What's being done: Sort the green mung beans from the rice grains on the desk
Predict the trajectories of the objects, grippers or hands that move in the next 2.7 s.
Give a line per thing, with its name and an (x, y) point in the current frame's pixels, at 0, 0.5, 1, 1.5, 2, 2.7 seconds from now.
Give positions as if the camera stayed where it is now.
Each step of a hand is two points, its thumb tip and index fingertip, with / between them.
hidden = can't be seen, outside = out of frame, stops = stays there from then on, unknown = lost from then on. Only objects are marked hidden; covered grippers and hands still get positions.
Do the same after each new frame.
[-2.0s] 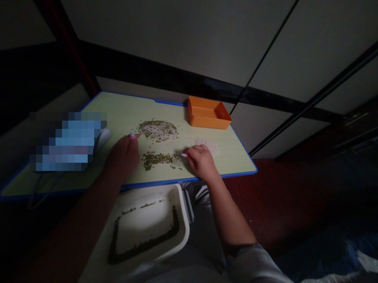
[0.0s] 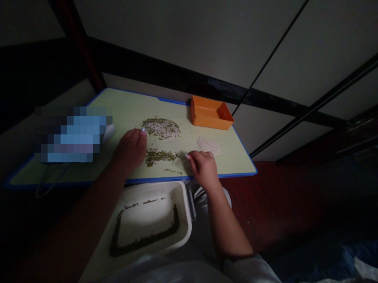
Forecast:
small metal fork: (183, 156) (185, 161) (180, 161) (170, 161) (182, 156) (190, 154)
right hand: (187, 157)/(186, 160) (190, 162)/(188, 166) (185, 163)/(183, 167) (172, 158)/(173, 161) (186, 156)/(183, 159) (196, 153)/(196, 160)

